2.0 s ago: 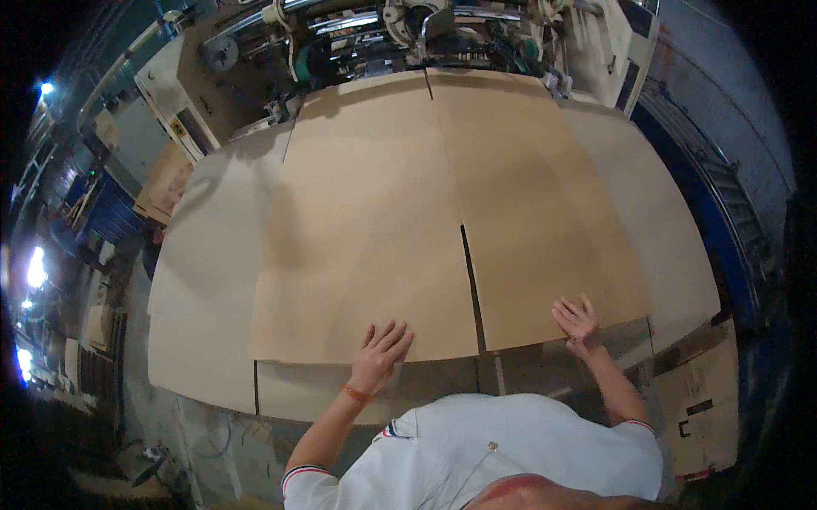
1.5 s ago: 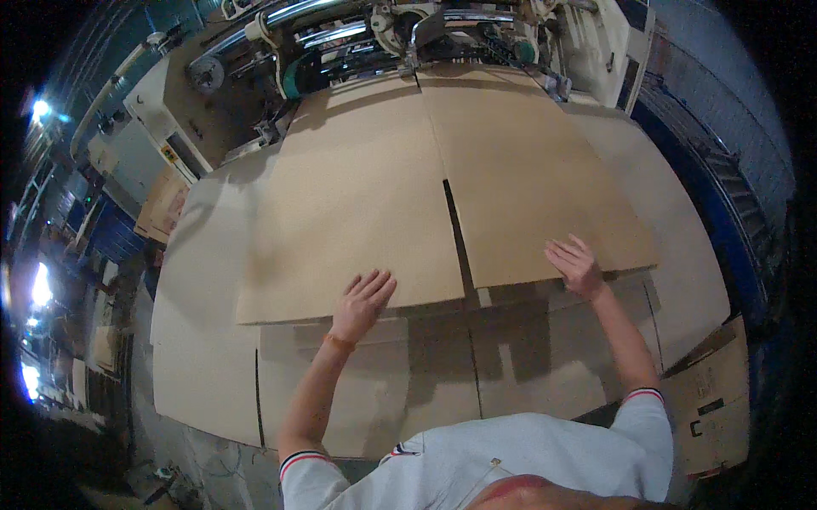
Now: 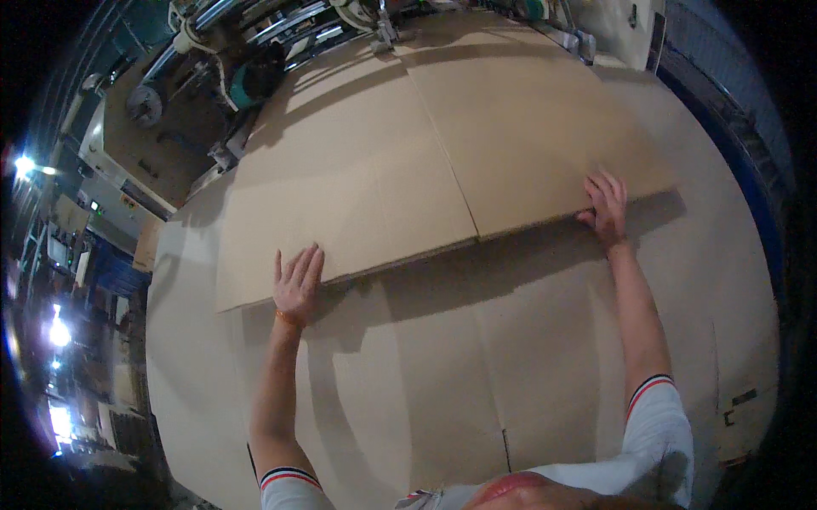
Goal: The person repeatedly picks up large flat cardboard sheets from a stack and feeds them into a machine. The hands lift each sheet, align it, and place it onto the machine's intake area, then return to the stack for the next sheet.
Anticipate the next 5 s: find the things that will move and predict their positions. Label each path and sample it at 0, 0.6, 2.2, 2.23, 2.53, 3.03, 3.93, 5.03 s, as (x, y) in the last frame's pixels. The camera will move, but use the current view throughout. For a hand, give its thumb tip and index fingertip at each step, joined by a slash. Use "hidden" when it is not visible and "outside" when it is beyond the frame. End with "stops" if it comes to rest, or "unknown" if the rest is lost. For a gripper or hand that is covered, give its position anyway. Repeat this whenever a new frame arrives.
large slotted cardboard sheet: (428, 115) (417, 91) (357, 75) (357, 75) (357, 75) hidden hidden hidden
large slotted cardboard sheet: (479, 319) (479, 319) (369, 371) (369, 380) (403, 348) (409, 383) (445, 392) (486, 373)
left hand: (319, 269)/(319, 250) (312, 219)/(301, 194) (242, 485)/(246, 487) (237, 492)/(245, 489) (208, 482)/(213, 473) outside outside (189, 466)/(178, 455)
right hand: (573, 216)/(587, 180) (552, 153)/(574, 120) (659, 389)/(664, 383) (659, 391)/(664, 385) (653, 392)/(653, 386) (606, 380)/(617, 365) (380, 234)/(365, 238) (743, 413)/(741, 403)

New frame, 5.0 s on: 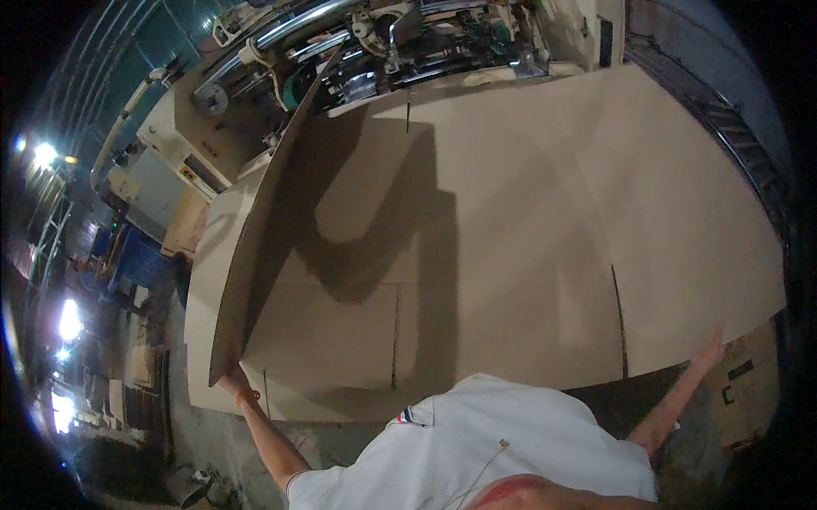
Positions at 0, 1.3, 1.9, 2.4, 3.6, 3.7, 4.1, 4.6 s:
large slotted cardboard sheet: (447, 229) (433, 208) (413, 166) (421, 148) (420, 115) (419, 111) (414, 102) (385, 82)
left hand: (225, 354)/(216, 348) (395, 358)/(401, 340) (365, 303)/(371, 285) (373, 292)/(369, 271) (342, 199)/(346, 185) (340, 187)/(345, 174) (346, 179)/(342, 163) (318, 357)/(301, 347)
right hand: (721, 328)/(717, 323) (566, 327)/(545, 302) (556, 256)/(544, 241) (547, 257)/(551, 224) (526, 152)/(519, 135) (521, 142)/(516, 126) (504, 133)/(502, 112) (526, 264)/(529, 246)

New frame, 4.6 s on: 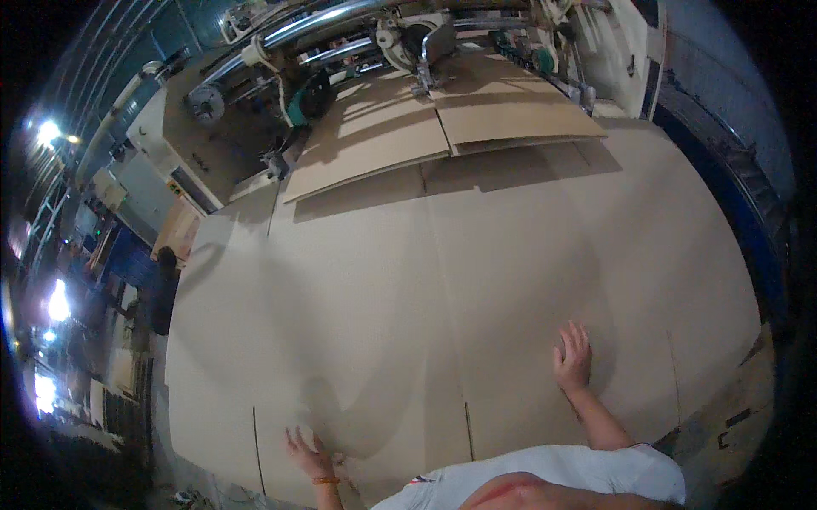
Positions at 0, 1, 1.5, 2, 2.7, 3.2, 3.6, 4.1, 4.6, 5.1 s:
large slotted cardboard sheet: (444, 274) (444, 274) (360, 335) (349, 336) (350, 443) (380, 407) (368, 429) (377, 436) (360, 437) (420, 375)
left hand: (315, 435)/(295, 425) (260, 452)/(245, 463) (244, 452)/(244, 459) (215, 444)/(221, 440) (295, 497)/(282, 485) (335, 504)/(324, 494) (317, 507)/(298, 499) (273, 502)/(256, 493) (264, 503)/(253, 494) (246, 490)/(239, 480)
right hand: (559, 351)/(565, 331) (628, 403)/(647, 397) (607, 391)/(623, 381) (586, 379)/(597, 369) (533, 306)/(505, 301) (443, 215)/(436, 221) (450, 233)/(423, 249) (601, 363)/(604, 359) (610, 366)/(617, 362) (671, 378)/(678, 372)

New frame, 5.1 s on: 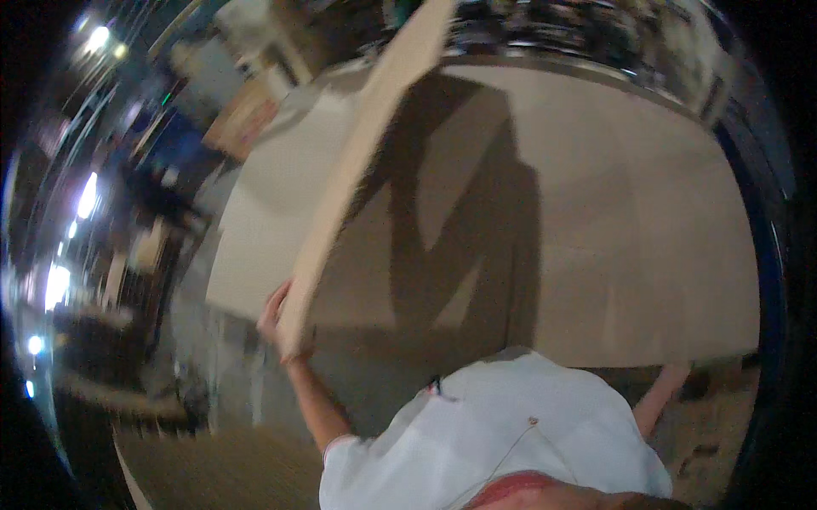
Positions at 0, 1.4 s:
large slotted cardboard sheet: (498, 223) (573, 226)
left hand: (289, 299)/(286, 287) (280, 242)/(273, 234)
right hand: (674, 351)/(680, 352) (655, 408)/(658, 401)

